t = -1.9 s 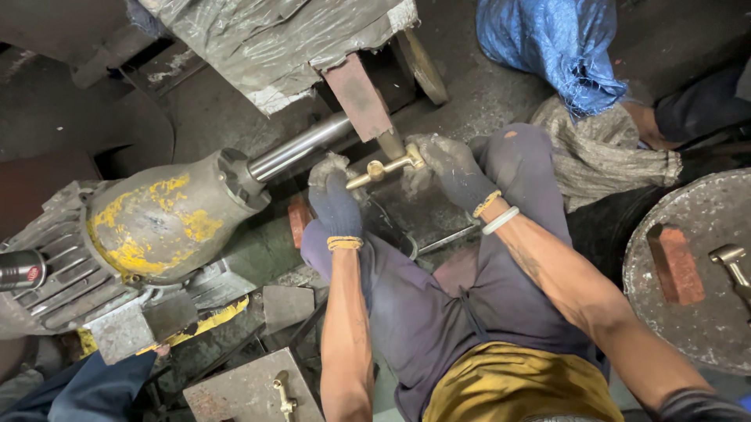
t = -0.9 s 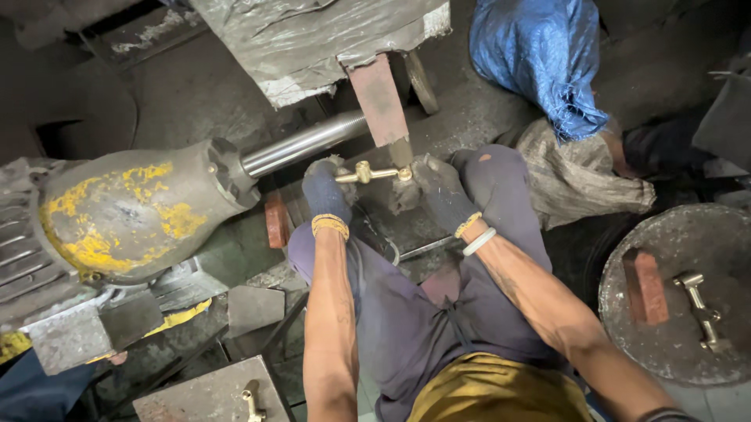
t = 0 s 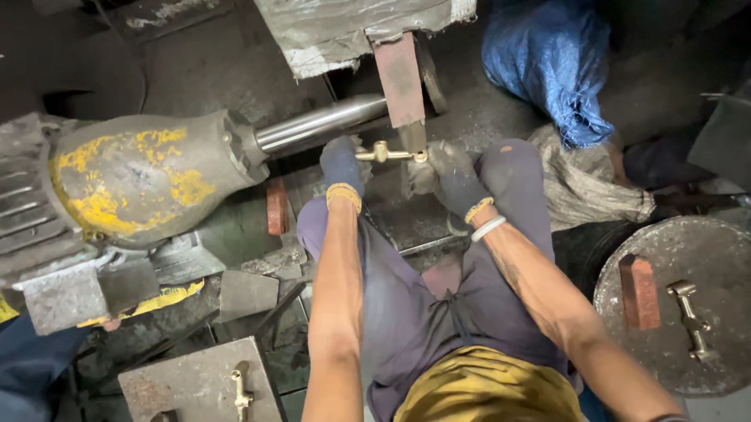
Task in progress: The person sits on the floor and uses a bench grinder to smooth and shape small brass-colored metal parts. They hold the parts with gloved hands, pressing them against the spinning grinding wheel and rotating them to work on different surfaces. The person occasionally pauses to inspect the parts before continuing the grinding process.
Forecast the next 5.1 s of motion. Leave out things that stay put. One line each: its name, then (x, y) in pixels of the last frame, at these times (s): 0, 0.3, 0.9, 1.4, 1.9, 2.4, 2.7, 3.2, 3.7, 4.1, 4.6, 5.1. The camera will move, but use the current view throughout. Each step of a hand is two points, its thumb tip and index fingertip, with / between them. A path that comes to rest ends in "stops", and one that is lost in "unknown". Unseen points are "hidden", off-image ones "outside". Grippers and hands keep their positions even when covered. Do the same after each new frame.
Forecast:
brass faucet body: (381, 152) (414, 211) (448, 270) (444, 260) (381, 153) (376, 149) (418, 221) (466, 284) (330, 349) (207, 334) hidden hidden
brass faucet body: (692, 321) (692, 321) (692, 321) (692, 321) (692, 321) (692, 321) (692, 321) (692, 321) (692, 321) (692, 321) (692, 321) (640, 299)
left hand: (351, 138)/(358, 138) (367, 202)/(375, 197) (427, 293)/(428, 281) (428, 265)/(422, 258) (340, 137)/(342, 133) (344, 132)/(345, 137) (384, 226)/(377, 211) (482, 357)/(469, 308) (315, 400)/(289, 389) (200, 359)/(185, 357) (293, 250)/(281, 242) (340, 223)/(337, 207)
right hand: (430, 151)/(425, 160) (471, 207)/(460, 188) (500, 248)/(489, 233) (492, 238)/(480, 224) (432, 153)/(418, 158) (434, 160)/(426, 151) (477, 223)/(460, 206) (485, 248)/(471, 224) (396, 295)/(380, 280) (465, 235)/(456, 225) (668, 233)/(680, 235) (729, 271)/(735, 274)

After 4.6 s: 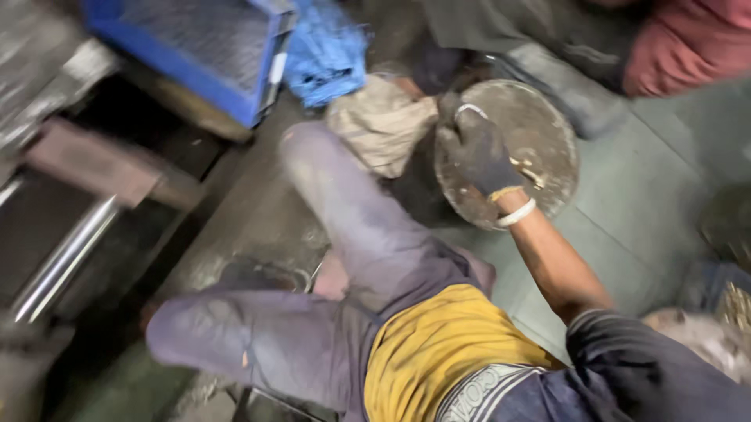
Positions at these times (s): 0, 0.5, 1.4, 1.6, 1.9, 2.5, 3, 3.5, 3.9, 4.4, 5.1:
brass faucet body: (528, 172) (475, 186) (323, 226) (322, 240) (320, 245) (327, 250) (271, 208) (247, 205) (242, 181) (231, 172) (231, 188)
red polishing compound bar: (479, 175) (479, 175) (479, 175) (479, 175) (479, 175) (479, 175) (467, 175) (453, 174) (296, 206) (256, 204) (309, 161)
left hand: (171, 355)/(155, 356) (152, 313)/(144, 299) (337, 284)/(314, 272) (340, 292)/(317, 284) (251, 327)/(271, 294) (268, 336)/(255, 293) (227, 247)/(221, 241) (212, 234)/(215, 230) (211, 209)/(211, 206) (203, 207)/(197, 200) (202, 217)/(194, 209)
right hand: (445, 131)/(455, 127) (519, 128)/(526, 127) (335, 259)/(300, 231) (333, 238)/(290, 237) (360, 191)/(311, 226) (363, 224)/(347, 185) (443, 153)/(458, 132) (458, 166)/(449, 157) (272, 215)/(270, 201) (224, 222)/(244, 207) (285, 160)/(265, 145)

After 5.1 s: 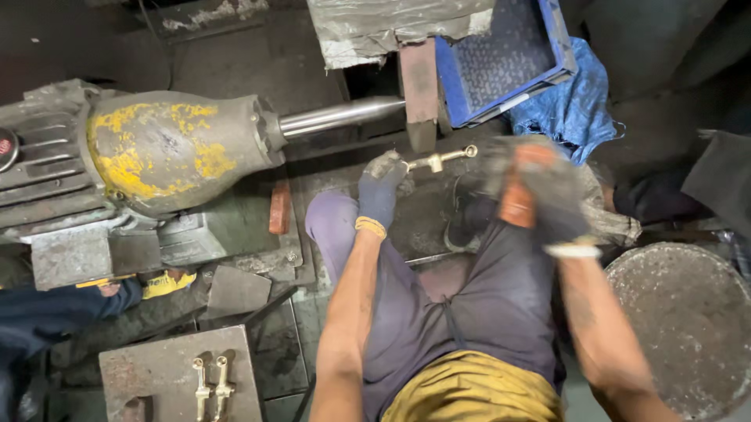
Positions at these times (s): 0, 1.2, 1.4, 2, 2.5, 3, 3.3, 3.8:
brass faucet body: (434, 161) (453, 168) (443, 160) (443, 154) stops
red polishing compound bar: (524, 184) (635, 294) stops
left hand: (401, 165)/(398, 156) (406, 171)/(414, 162) (401, 160)/(409, 154) (397, 151)/(402, 144) (401, 149)/(406, 148) (404, 142)/(413, 163) stops
right hand: (522, 171)/(513, 151) (481, 162)/(482, 147) (469, 154)/(467, 142) (464, 145)/(464, 148) (463, 145)/(461, 147) (459, 141)/(461, 154) stops

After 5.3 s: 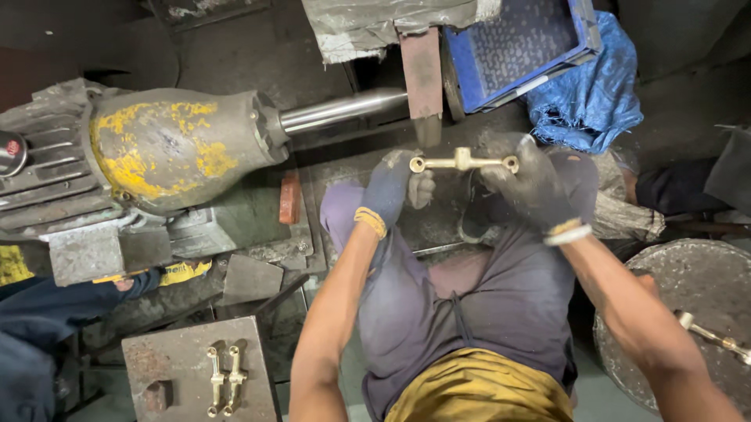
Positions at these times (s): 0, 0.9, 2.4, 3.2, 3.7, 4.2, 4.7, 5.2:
brass faucet body: (462, 161) (445, 136) (439, 138) (454, 175) (446, 135) (444, 133) stops
left hand: (409, 151)/(418, 162) (397, 136)/(403, 144) (392, 133)/(403, 144) (396, 174)/(410, 169) (400, 132)/(410, 149) (407, 124)/(417, 144) (406, 118)/(421, 141) (402, 126)/(417, 144)
right hand: (489, 169)/(495, 154) (468, 131)/(480, 126) (470, 118)/(471, 132) (489, 184)/(491, 157) (463, 129)/(461, 120) (458, 123)/(454, 123) (457, 121)/(453, 126) (450, 121)/(449, 137)

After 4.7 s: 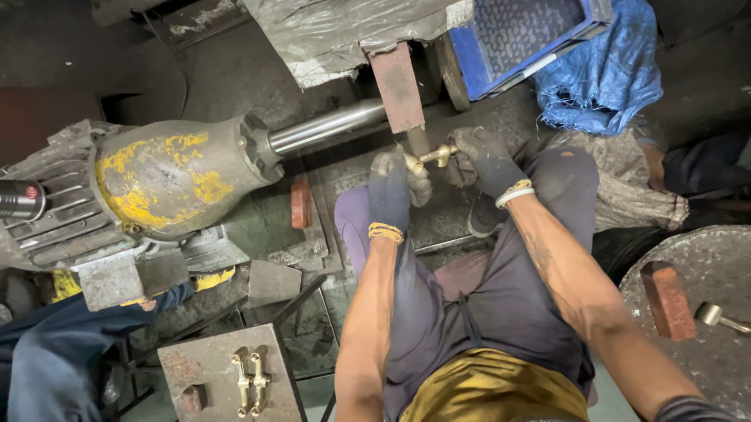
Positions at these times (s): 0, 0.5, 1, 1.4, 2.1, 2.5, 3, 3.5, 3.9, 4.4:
brass faucet body: (441, 154) (438, 156) (438, 155) (439, 155) (486, 263) (461, 230) (439, 166) (434, 166) stops
left hand: (398, 149)/(415, 170) (396, 155)/(413, 171) (397, 155)/(414, 168) (399, 159)/(409, 170) (413, 236)/(428, 229) (403, 203)/(413, 211) (391, 160)/(399, 168) stops
right hand: (458, 139)/(455, 144) (452, 138)/(452, 154) (453, 133)/(453, 149) (453, 136)/(459, 159) (501, 299)/(528, 258) (485, 251)/(487, 219) (450, 166)/(458, 153) (441, 164)/(453, 154) (447, 155)/(458, 158) (445, 150)/(451, 160)

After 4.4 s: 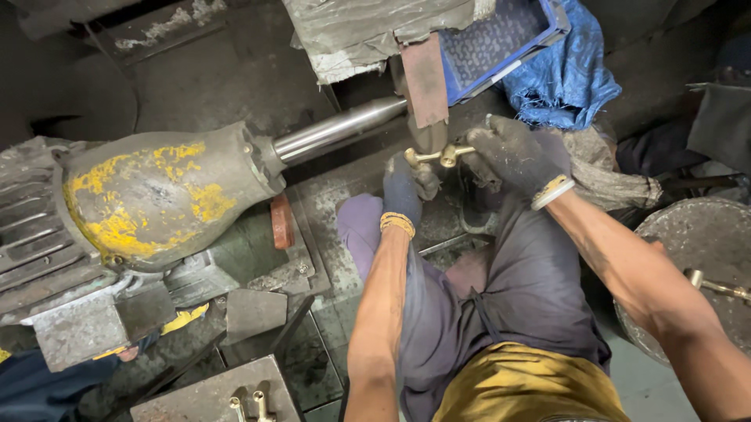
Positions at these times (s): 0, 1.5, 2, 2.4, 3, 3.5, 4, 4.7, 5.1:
brass faucet body: (448, 155) (508, 293) (536, 260) (486, 173) (460, 143) (455, 141) (452, 138) (447, 138) (456, 145)
left hand: (406, 150)/(413, 163) (488, 238)/(498, 205) (492, 216)/(487, 208) (440, 192)/(450, 186) (419, 149)/(423, 148) (417, 145)/(422, 154) (417, 144)/(432, 163) (413, 147)/(428, 163) (418, 153)/(432, 166)
right hand: (471, 132)/(474, 144) (509, 358)/(489, 308) (566, 308)/(560, 271) (505, 146)/(500, 133) (468, 116)/(464, 125) (460, 115)/(458, 130) (458, 114)/(460, 129) (461, 127)/(448, 116) (469, 134)/(461, 130)

